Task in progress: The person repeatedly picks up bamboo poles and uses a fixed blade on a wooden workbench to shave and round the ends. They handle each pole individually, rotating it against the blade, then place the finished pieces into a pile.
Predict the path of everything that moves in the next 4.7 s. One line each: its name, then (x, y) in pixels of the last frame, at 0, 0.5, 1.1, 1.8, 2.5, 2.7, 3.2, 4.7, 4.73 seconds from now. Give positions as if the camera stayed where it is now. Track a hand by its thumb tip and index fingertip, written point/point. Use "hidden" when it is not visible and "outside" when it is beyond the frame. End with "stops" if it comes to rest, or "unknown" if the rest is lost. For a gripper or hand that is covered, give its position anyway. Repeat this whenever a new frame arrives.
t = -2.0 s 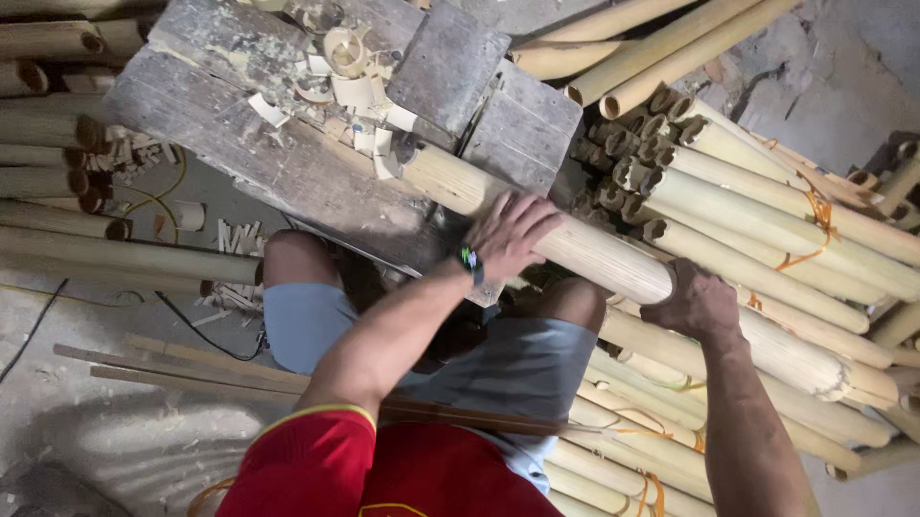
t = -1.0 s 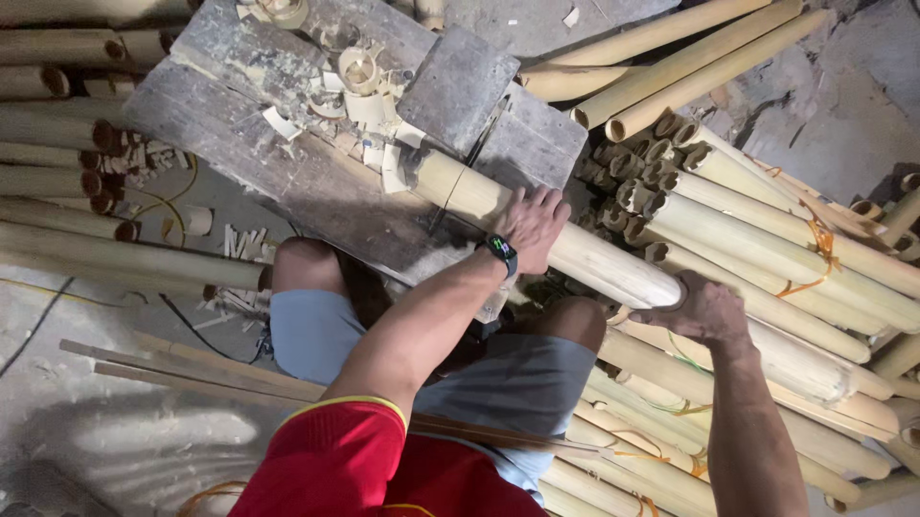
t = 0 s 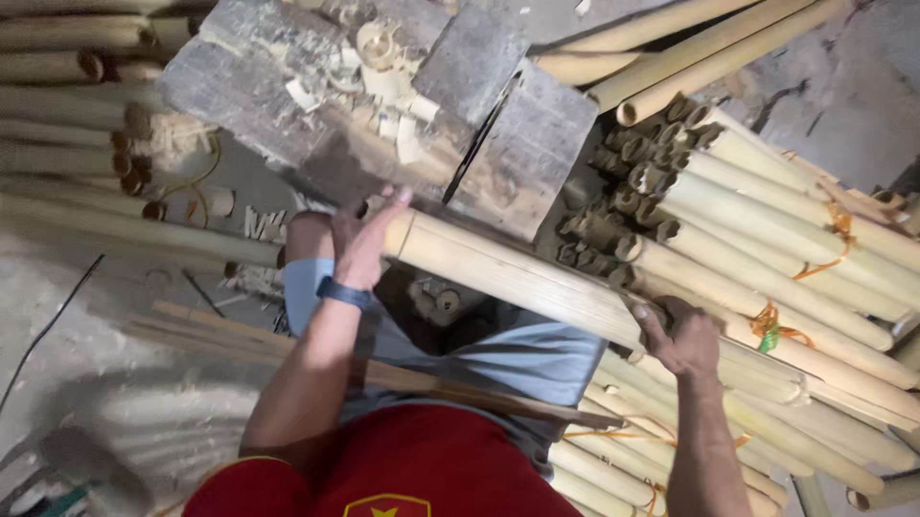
thick pale bamboo pole: (589, 309) (584, 316) (550, 335) (528, 339) (508, 381) (508, 379) (507, 371) (595, 278) (597, 276)
thin bamboo strip: (597, 284) (591, 292) (571, 331) (533, 329) (506, 383) (505, 381) (499, 370) (604, 264) (604, 264)
left hand: (409, 198)/(380, 183) (318, 138)/(330, 92) (408, 244)/(394, 201) (397, 262)/(377, 205) (341, 281)/(347, 255) (340, 279)/(344, 253) (318, 257)/(305, 239) (556, 222)/(553, 218) (556, 220)/(552, 215)
right hand: (638, 307)/(655, 305) (624, 326)/(632, 317) (599, 357)/(608, 345) (573, 374)/(587, 358) (526, 399)/(544, 380) (525, 397)/(543, 377) (504, 388)/(523, 367) (628, 346)/(666, 294) (626, 344)/(668, 295)

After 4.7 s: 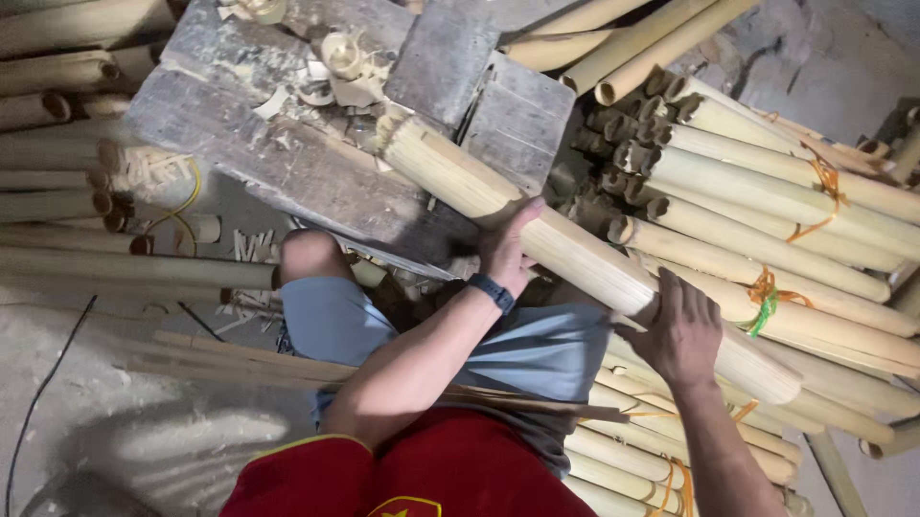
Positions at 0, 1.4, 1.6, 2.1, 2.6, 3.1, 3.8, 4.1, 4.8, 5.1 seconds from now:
thick pale bamboo pole: (586, 261) (608, 235) (616, 241) (619, 237) (618, 236) (617, 360) (637, 347) (529, 321) (518, 331) (516, 320)
thin bamboo strip: (592, 248) hidden hidden hidden hidden hidden (626, 301) (520, 279) (464, 357) (469, 394)
jagged bamboo node offcut: hidden hidden hidden hidden (426, 147) (450, 273) hidden hidden hidden hidden
left hand: (539, 210)/(536, 205) (531, 213)/(551, 177) (546, 238)/(564, 187) (544, 232)/(568, 182) (541, 231)/(560, 177) (467, 300)/(457, 242) (535, 297)/(549, 220) (336, 280)/(334, 233) (287, 310)/(285, 295) (332, 343)/(343, 290)
right hand: (623, 326)/(659, 272) (654, 290)/(687, 242) (659, 293)/(683, 252) (662, 289)/(691, 247) (663, 291)/(685, 243) (648, 413)/(681, 383) (644, 388)/(705, 376) (589, 373)/(632, 353) (537, 386)/(537, 360) (461, 432)/(463, 403)

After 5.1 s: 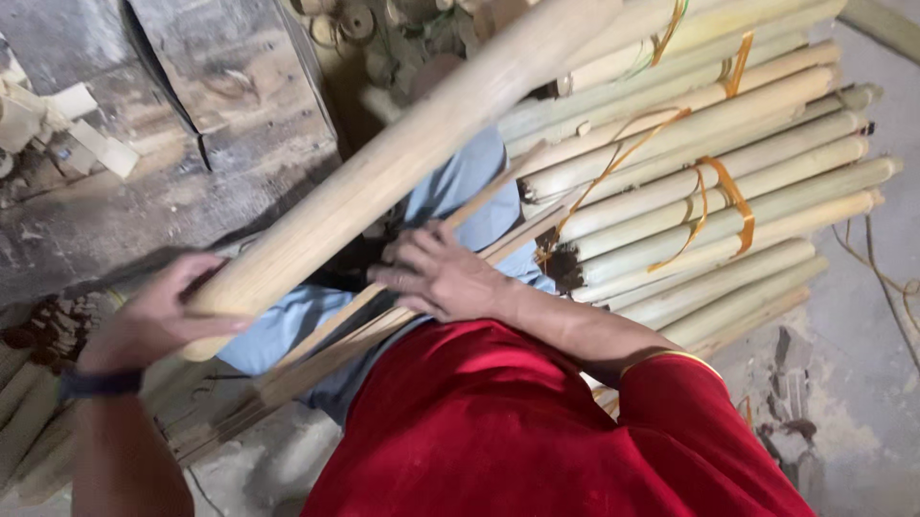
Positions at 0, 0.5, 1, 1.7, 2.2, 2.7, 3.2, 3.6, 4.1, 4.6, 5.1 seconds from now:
thick pale bamboo pole: (410, 151) (424, 127) (62, 267) (153, 180) (164, 188) (172, 196) (190, 168) (222, 146) (275, 102) (297, 68) (309, 61)
thin bamboo strip: (410, 258) (372, 252) stops
thin bamboo strip: hidden hidden (423, 118) (443, 307) (402, 304) stops
thin bamboo strip: hidden hidden hidden (415, 292) (384, 276) (385, 267) (190, 151) (217, 137) (273, 78) (301, 36) (315, 32)
left hand: (243, 322)/(221, 268) (355, 255)/(306, 182) (93, 241)/outside (65, 267)/(4, 209) unknown
right hand: (404, 303)/(385, 278) (433, 310)/(419, 297) (562, 115)/(560, 99) (437, 284)/(431, 268) (440, 247)/(430, 232) (518, 179)/(517, 161) (478, 82)/(477, 65) (479, 41)/(497, 1) (549, 5)/(546, 7) (600, 23)/(598, 25) (622, 8)/(646, 1)

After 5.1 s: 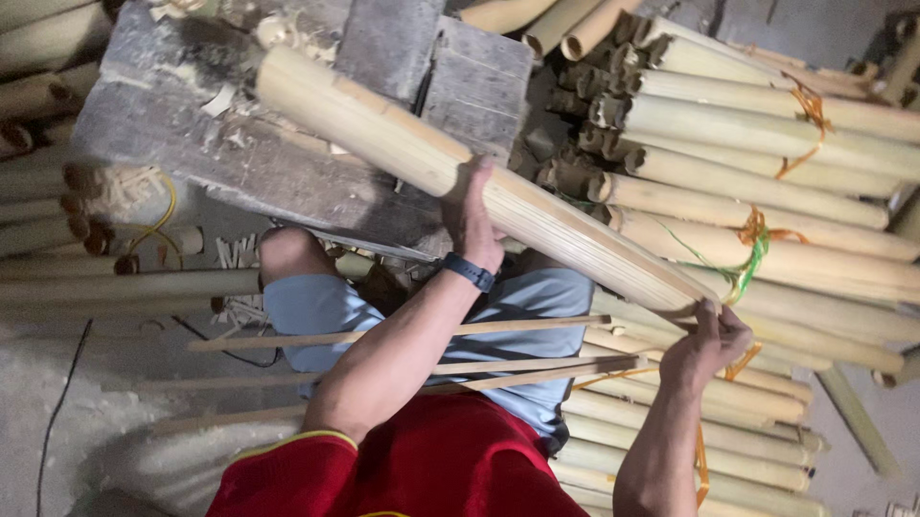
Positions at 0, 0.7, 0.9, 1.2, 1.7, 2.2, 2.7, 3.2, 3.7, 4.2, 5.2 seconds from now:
thick pale bamboo pole: (503, 198) (563, 209) (563, 201) (561, 192) (568, 184) (571, 181) (568, 177) (574, 176) (646, 356) outside outside
thin bamboo strip: (525, 190) hidden hidden hidden hidden hidden hidden hidden (761, 413) (733, 385) (690, 344)
short wide bamboo offcut: hidden hidden hidden hidden hidden hidden hidden (380, 122) (377, 166) (377, 166) hidden
left hand: (484, 167)/(480, 172) (532, 229)/(522, 191) (519, 217)/(521, 156) (520, 202)/(524, 141) (509, 178)/(527, 142) (513, 181)/(528, 131) (519, 175)/(530, 122) (529, 202)/(532, 124) (474, 277)/(475, 209) (322, 186)/(307, 188) (377, 305)/(367, 296)
right hand: (709, 304)/(724, 310) (609, 259)/(628, 210) (623, 247)/(632, 201) (624, 238)/(632, 190) (632, 241)/(658, 190) (627, 238)/(661, 190) (623, 229)/(649, 173) (622, 201)/(648, 179) (714, 382)/(712, 388) outside (674, 341)/(646, 352)

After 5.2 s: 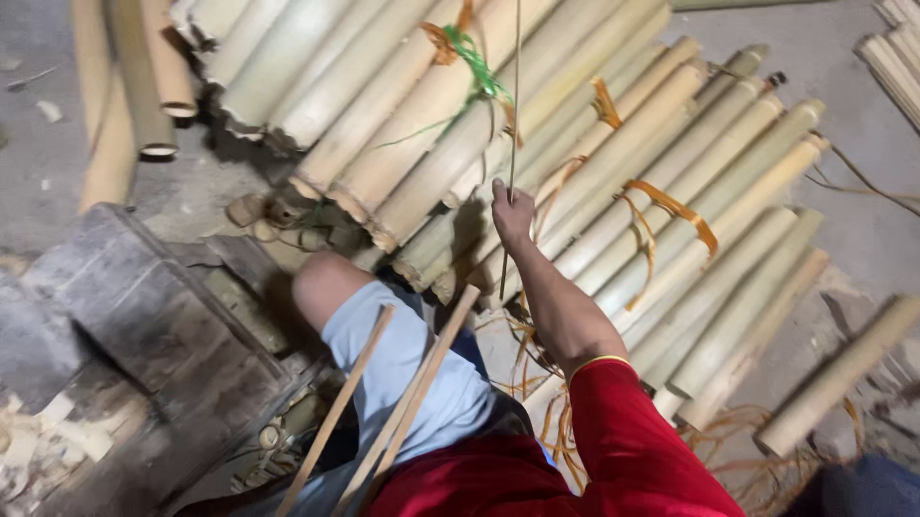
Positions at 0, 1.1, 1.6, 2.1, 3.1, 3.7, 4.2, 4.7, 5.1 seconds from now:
slender greenish bamboo pole: hidden (400, 18) (297, 210) (339, 273) (328, 283) (311, 316) (297, 298) (301, 273) (288, 205)
thin bamboo strip: hidden hidden hidden hidden hidden (433, 447) (350, 274) (357, 238) hidden
thin bamboo strip: (513, 144) (416, 131) (359, 401) (373, 418) (346, 314) (356, 393) stops
left hand: (284, 434)/(276, 434) (309, 398)/(298, 370) (239, 419)/(234, 344) outside/(217, 455) outside outside outside (133, 475)/(129, 467) (257, 278)/(183, 254)
right hand: (492, 164)/(493, 196) (343, 146)/(341, 156) (407, 361)/(416, 343) (402, 455)/(379, 446) (338, 316)/(321, 297) (403, 459)/(377, 450) (331, 260)/(316, 244) (362, 211)/(325, 190) (381, 159)/(341, 124)

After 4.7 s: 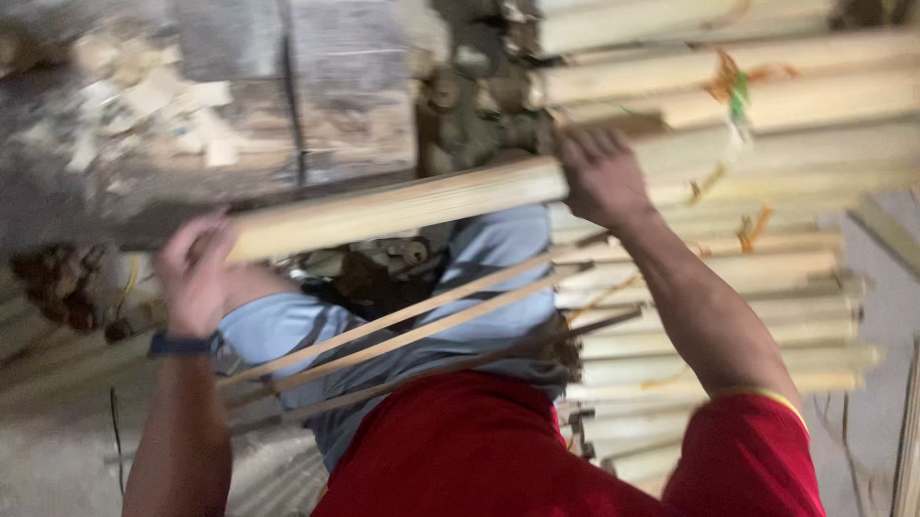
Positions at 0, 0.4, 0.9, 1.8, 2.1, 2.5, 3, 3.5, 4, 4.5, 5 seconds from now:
slender greenish bamboo pole: (489, 190) (524, 130) (537, 108) (534, 91) (537, 87) (534, 125) (431, 182) (444, 189) (748, 29) (438, 127) (534, 125)
thin bamboo strip: (482, 180) hidden hidden hidden hidden hidden (420, 167) (445, 193) (440, 158) (436, 122) hidden
short greenish bamboo offcut: hidden hidden hidden hidden hidden (222, 109) (222, 109) (222, 109) (252, 108) hidden hidden
left hand: (227, 232)/(225, 221) (445, 161)/(434, 101) (441, 124)/(432, 62) (453, 124)/(441, 46) (443, 117)/(429, 51) (333, 138)/(271, 117) (219, 213)/(173, 213) (216, 225)/(191, 230) (233, 95)/(226, 90) (349, 110)/(368, 60) (419, 121)/(425, 135)
right hand: (565, 181)/(560, 144) (614, 156)/(613, 106) (624, 135)/(627, 77) (603, 127)/(628, 64) (600, 125)/(627, 67) (602, 158)/(622, 90) (508, 164)/(518, 145) (496, 183)/(473, 178) (749, 44)/(771, 56) (553, 186)/(517, 148) (585, 158)/(587, 106)

